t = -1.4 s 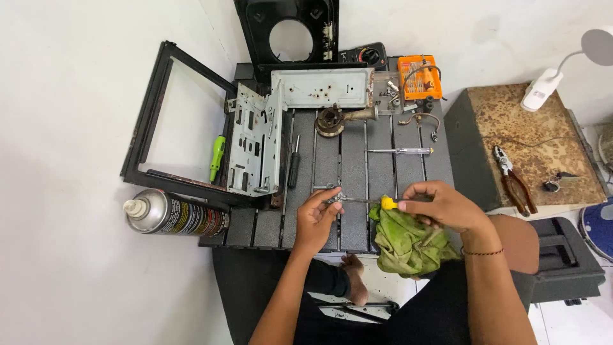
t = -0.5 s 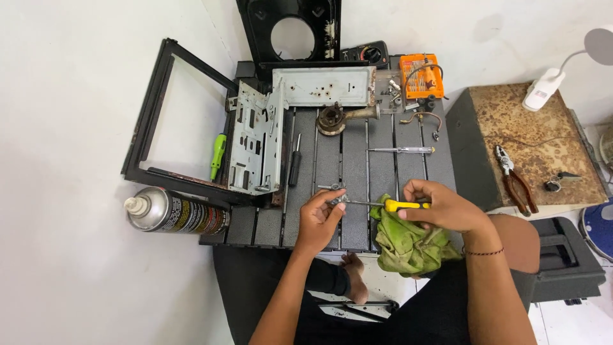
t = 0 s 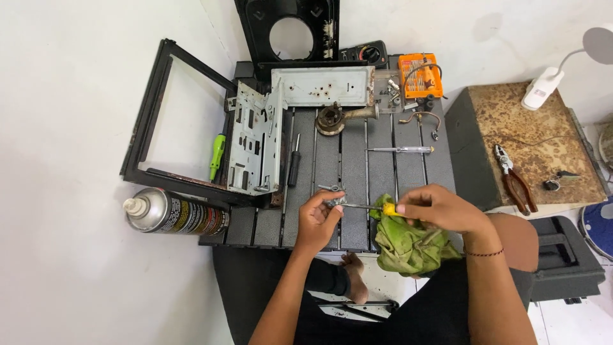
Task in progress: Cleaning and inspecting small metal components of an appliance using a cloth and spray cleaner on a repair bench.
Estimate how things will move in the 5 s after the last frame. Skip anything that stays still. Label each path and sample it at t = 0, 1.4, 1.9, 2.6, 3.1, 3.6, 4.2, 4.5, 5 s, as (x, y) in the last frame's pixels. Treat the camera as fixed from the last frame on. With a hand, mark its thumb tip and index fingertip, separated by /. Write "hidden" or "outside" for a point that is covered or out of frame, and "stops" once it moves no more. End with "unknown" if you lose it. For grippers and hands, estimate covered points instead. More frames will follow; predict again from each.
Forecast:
yellow and dark green screwdriver: (389, 209) (390, 212) (388, 207) (391, 189) (388, 184) stops
left hand: (339, 207)/(342, 195) (342, 209)/(343, 196) (338, 205)/(339, 191) (338, 204)/(339, 189) (340, 201)/(342, 187) (337, 201)/(344, 188) (344, 208)/(343, 193) (341, 213)/(344, 201) (344, 211)/(325, 178)
right hand: (396, 208)/(399, 221) (400, 206)/(404, 226) (396, 209)/(387, 211) (375, 185)/(374, 178) (346, 202)/(340, 198) (345, 201)/(342, 199) (372, 172)/(371, 170) (402, 76)/(404, 74) (411, 76)/(402, 78)

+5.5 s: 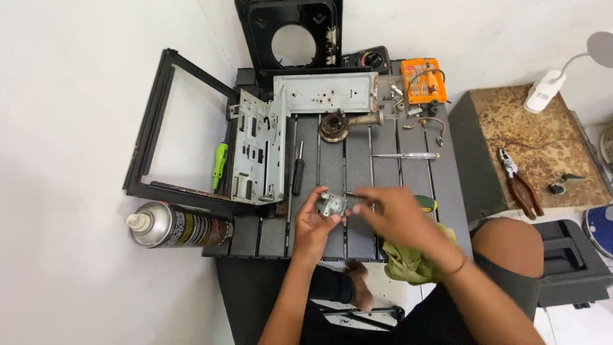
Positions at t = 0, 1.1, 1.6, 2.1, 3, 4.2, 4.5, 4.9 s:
yellow and dark green screwdriver: (424, 203) (424, 203) (424, 203) (419, 204) (409, 206) (399, 211) (401, 206) (399, 213)
metal gas regulator body with black diaphragm: (333, 205) (347, 214) (342, 218) (338, 215) (329, 212) stops
left hand: (340, 217)/(327, 190) (356, 227)/(347, 195) (355, 236)/(342, 203) (358, 227)/(346, 202) (350, 220)/(334, 202) stops
right hand: (358, 208)/(349, 194) (364, 203)/(351, 196) (358, 208)/(347, 206) (368, 202)/(359, 198) (409, 216)/(393, 199) (396, 212)/(397, 227) (391, 213)/(393, 213) (396, 208)/(402, 232)

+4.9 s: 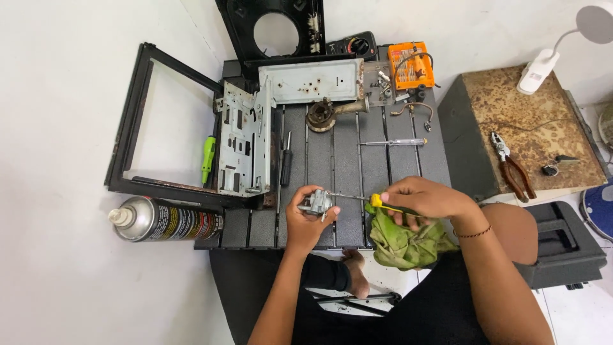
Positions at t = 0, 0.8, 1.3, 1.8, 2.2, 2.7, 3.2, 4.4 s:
yellow and dark green screwdriver: (377, 200) (377, 195) (377, 196) (376, 194) (378, 195) (380, 200) (378, 194) (391, 185)
right hand: (382, 196)/(388, 219) (374, 205)/(385, 201) (388, 190)/(392, 207) (383, 195)/(387, 203) (377, 202)/(380, 197) (375, 206)/(381, 202) (376, 206)/(375, 191) (335, 200)/(333, 195)

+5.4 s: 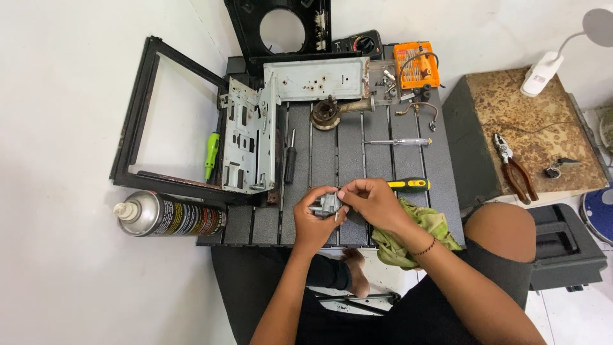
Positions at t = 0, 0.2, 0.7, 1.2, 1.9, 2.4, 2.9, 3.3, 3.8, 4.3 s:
right hand: (340, 197)/(336, 198) (339, 200)/(336, 197) (339, 196)/(337, 197) (342, 200)/(341, 196) (342, 199)/(341, 199) (343, 197)/(342, 199) (347, 201)/(343, 198) (358, 189)/(353, 189) (408, 65)/(398, 74) (409, 68)/(402, 77)

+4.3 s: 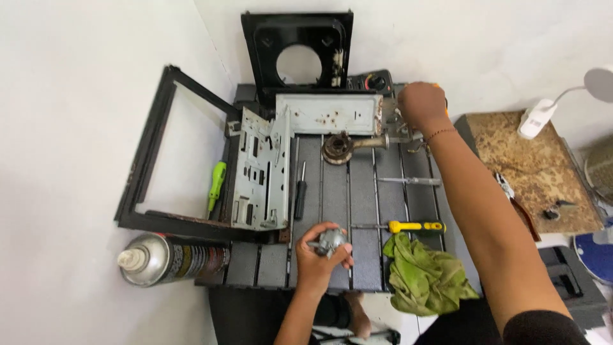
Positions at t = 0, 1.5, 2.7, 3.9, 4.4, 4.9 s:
square silver regulator cover: hidden (329, 238) (368, 197) (363, 208) (363, 213) (400, 235)
left hand: (352, 249)/(341, 230) (309, 228)/(329, 224) (319, 236)/(332, 221) stops
right hand: (418, 106)/(411, 114) (341, 248)/(323, 234) (372, 195)/(366, 192) (373, 204)/(367, 203) (372, 211)/(367, 206) (408, 230)/(391, 223)

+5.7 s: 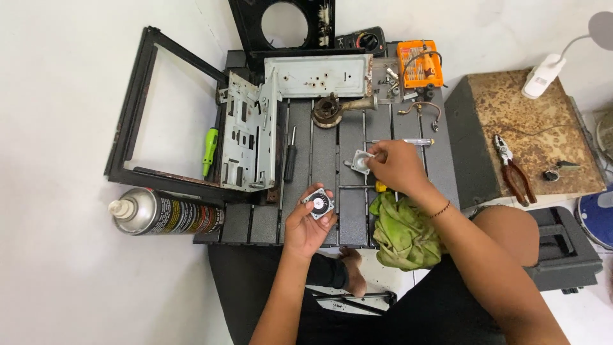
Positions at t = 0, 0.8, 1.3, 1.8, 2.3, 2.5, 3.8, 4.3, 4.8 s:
small metal coil spring: (320, 202) (321, 201) (353, 171) (450, 101) (404, 90) (402, 89) hidden hidden hidden
right hand: (368, 160)/(370, 154) (328, 204)/(318, 191) (353, 177)/(348, 167) (448, 110)/(455, 97) (407, 90)/(402, 89) (406, 92)/(400, 89) (397, 104)/(395, 94) (334, 215)/(315, 185) (335, 216)/(324, 193)

